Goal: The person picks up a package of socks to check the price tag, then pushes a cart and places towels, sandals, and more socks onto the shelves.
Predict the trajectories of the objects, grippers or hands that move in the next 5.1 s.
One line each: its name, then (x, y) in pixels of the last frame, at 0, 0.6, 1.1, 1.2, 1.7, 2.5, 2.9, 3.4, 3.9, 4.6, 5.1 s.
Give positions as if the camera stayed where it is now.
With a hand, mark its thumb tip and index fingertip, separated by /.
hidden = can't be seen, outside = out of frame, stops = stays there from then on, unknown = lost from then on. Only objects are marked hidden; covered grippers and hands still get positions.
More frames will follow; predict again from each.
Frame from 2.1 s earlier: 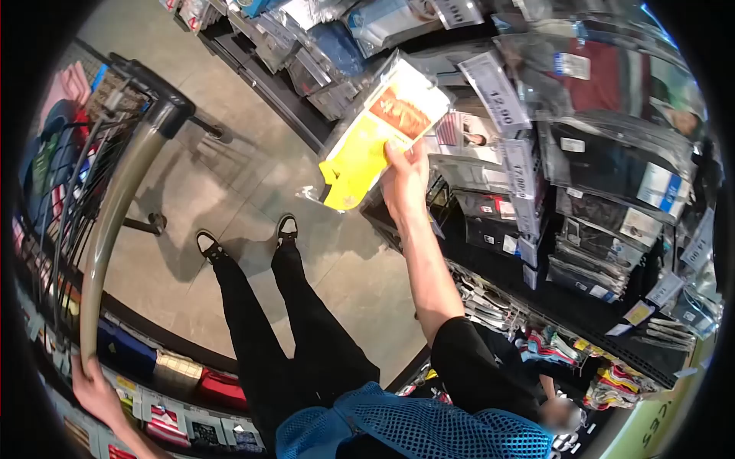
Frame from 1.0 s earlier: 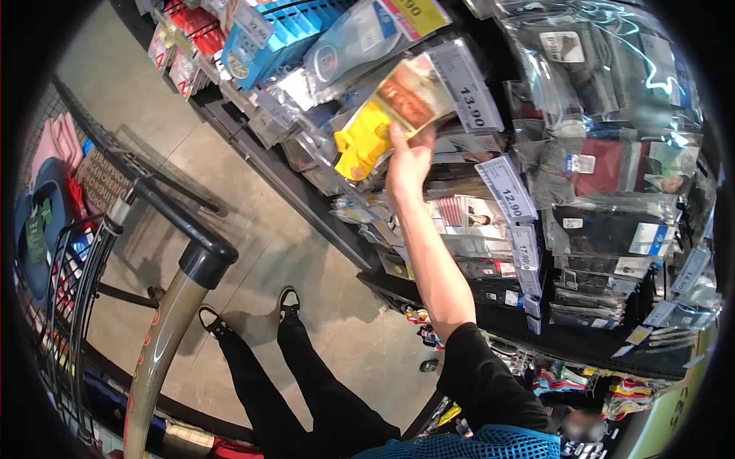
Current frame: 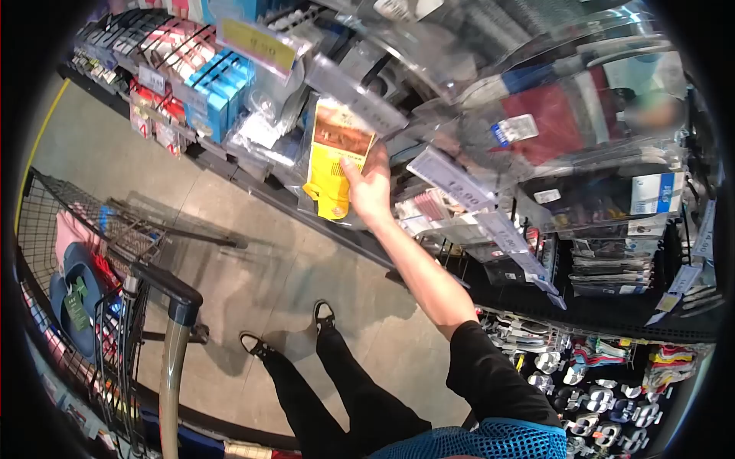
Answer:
yellow socks package: (338, 158) (306, 308) (318, 305) (330, 299) (374, 267) (345, 262) (345, 252) (359, 254) (375, 256) (370, 222) (364, 248)
left hand: outside/(165, 458) (245, 409)/(230, 397) (306, 309)/(304, 307) (318, 301)/(316, 305) (372, 244)/(353, 231) (374, 239)/(373, 238) (373, 237)/(373, 236) (373, 237)/(372, 235) (372, 238)/(372, 236) (372, 238)/(370, 234) (346, 249)/(335, 241)
right hand: (344, 160)/(362, 134) (313, 299)/(312, 278) (324, 301)/(321, 284) (334, 296)/(332, 280) (375, 268)/(375, 258) (368, 252)/(365, 248) (379, 244)/(379, 235) (374, 246)/(377, 238) (376, 248)/(378, 239) (376, 235)/(373, 231) (369, 250)/(367, 242)

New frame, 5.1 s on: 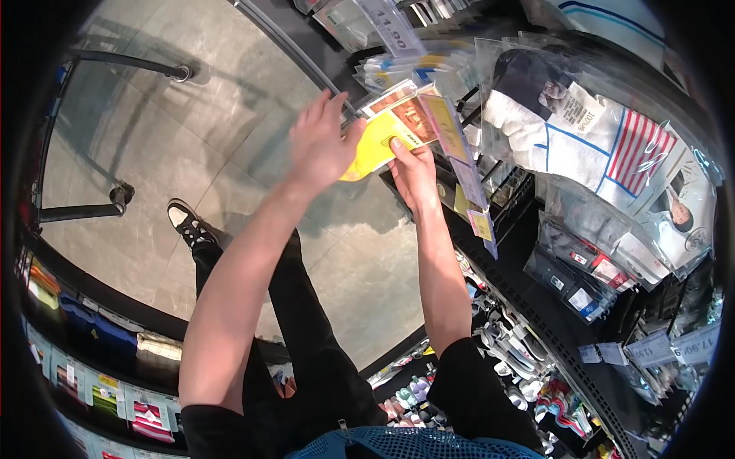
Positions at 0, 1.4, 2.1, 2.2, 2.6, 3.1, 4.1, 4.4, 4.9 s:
yellow socks package: (388, 132) (404, 114) (362, 224) (349, 227) (326, 193) (363, 227) (324, 229) (315, 191) (397, 170)
gray socks package: hidden (291, 150) (212, 165) (257, 169) (295, 139) (223, 213) (277, 175) hidden hidden
left hand: (359, 120)/(341, 97) (268, 166)/(266, 162) (225, 180)/(225, 169) (233, 185)/(240, 178) (303, 182)/(304, 172) (239, 179)/(266, 176) (240, 150)/(240, 179) (304, 174)/(299, 160) (438, 121)/(417, 96)
right hand: (396, 139)/(396, 124) (406, 126)/(407, 117) (371, 228)/(360, 215) (362, 236)/(350, 222) (335, 204)/(341, 175) (379, 212)/(358, 187) (358, 192)/(335, 166) (324, 188)/(337, 155) (400, 172)/(407, 148)

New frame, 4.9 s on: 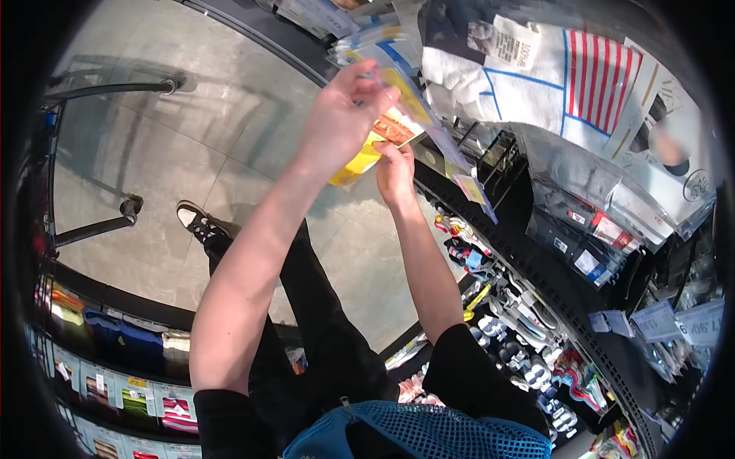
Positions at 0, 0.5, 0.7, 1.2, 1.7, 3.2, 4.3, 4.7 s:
yellow socks package: (376, 143) (355, 91) (346, 97) (369, 83) (391, 73) (387, 70) (375, 102) (381, 106)
yellow 11.80 price tag: (408, 95) (406, 105) (407, 107) (407, 105) (408, 103) (408, 101) (426, 97) (426, 97)
left hand: (389, 89)/(372, 69) (390, 102)/(387, 103) (388, 104)/(385, 105) (387, 102)/(386, 100) (386, 103)/(384, 101) (386, 99)/(382, 96) (403, 62)/(400, 41) (414, 56)/(406, 45)
right hand: (378, 145)/(383, 121) (390, 108)/(385, 101) (385, 113)/(382, 104) (393, 104)/(386, 98) (398, 108)/(401, 98) (410, 92)/(407, 82) (405, 89)/(463, 79) (414, 82)/(458, 67)

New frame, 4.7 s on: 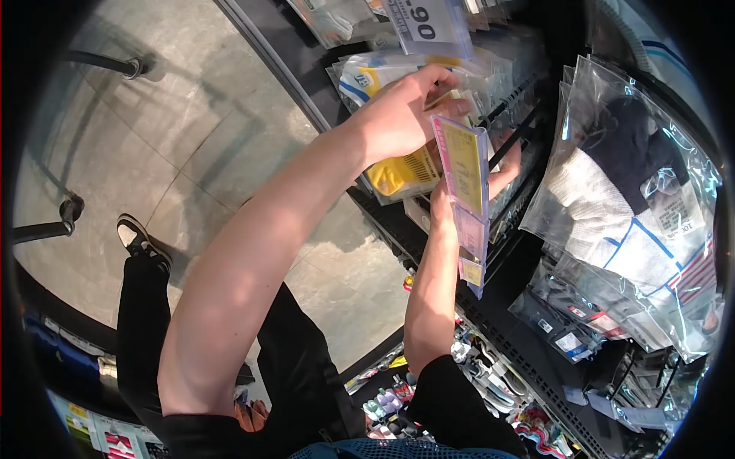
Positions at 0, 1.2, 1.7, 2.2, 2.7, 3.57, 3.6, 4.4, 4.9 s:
yellow socks package: (411, 170) (405, 135) (405, 135) (405, 135) hidden hidden hidden hidden hidden
right hand: (455, 144)/(506, 136) (295, 244)/(298, 229) unknown

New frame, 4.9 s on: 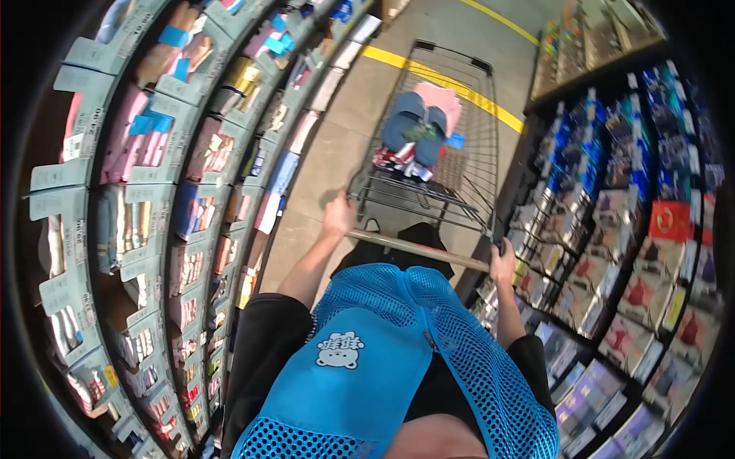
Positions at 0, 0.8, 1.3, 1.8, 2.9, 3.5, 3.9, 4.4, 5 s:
shopping cart: (434, 138) (460, 66) (454, 68) (454, 65) (458, 63) (440, 54) (440, 54) (453, 90) (444, 133)
pair of blue sandals: (415, 129) (435, 78) (448, 72) (459, 67) stops
stack of red and white striped towels: (400, 160) (400, 160) (400, 160) (420, 90) (451, 65) (408, 89) (373, 124) (390, 196) (370, 298)
left hand: (351, 202)/(344, 197) (381, 122)/(375, 118) (377, 122)/(370, 117) (376, 119)/(369, 114) (377, 114)/(364, 101) (356, 82)/(383, 83) (353, 139)/(353, 128) (372, 214)/(378, 212) (358, 316)/(358, 301)
right hand: (495, 246)/(505, 238) (439, 80)/(447, 89) (452, 64)/(461, 69) (436, 87)/(457, 100) (469, 69)/(465, 72) (442, 86)/(437, 83) (423, 94)/(413, 97) (449, 148)/(457, 165) (448, 175)/(456, 185)

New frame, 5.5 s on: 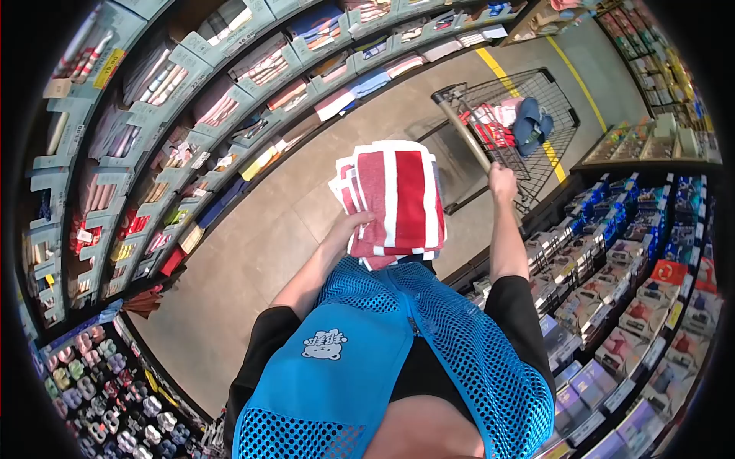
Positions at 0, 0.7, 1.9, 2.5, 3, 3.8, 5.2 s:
shopping cart: (511, 135) (480, 190) (371, 234) (297, 271) (356, 246) (307, 276) (298, 299)
stack of red and white striped towels: (390, 203) (337, 263) (225, 270) (221, 286) (188, 308) (178, 309) (180, 308)
left hand: (372, 213)/(375, 201) (319, 281)/(324, 273) (214, 285)/(223, 267) (208, 299)/(215, 284) (187, 322)/(189, 310) (181, 318)/(183, 314) (176, 319)/(181, 311)
right hand: (497, 163)/(498, 172) (455, 225)/(457, 228) (379, 277)/(385, 277) (256, 263)/(241, 265) (335, 221)/(348, 229) (313, 282)/(312, 289) (294, 299)/(310, 299)

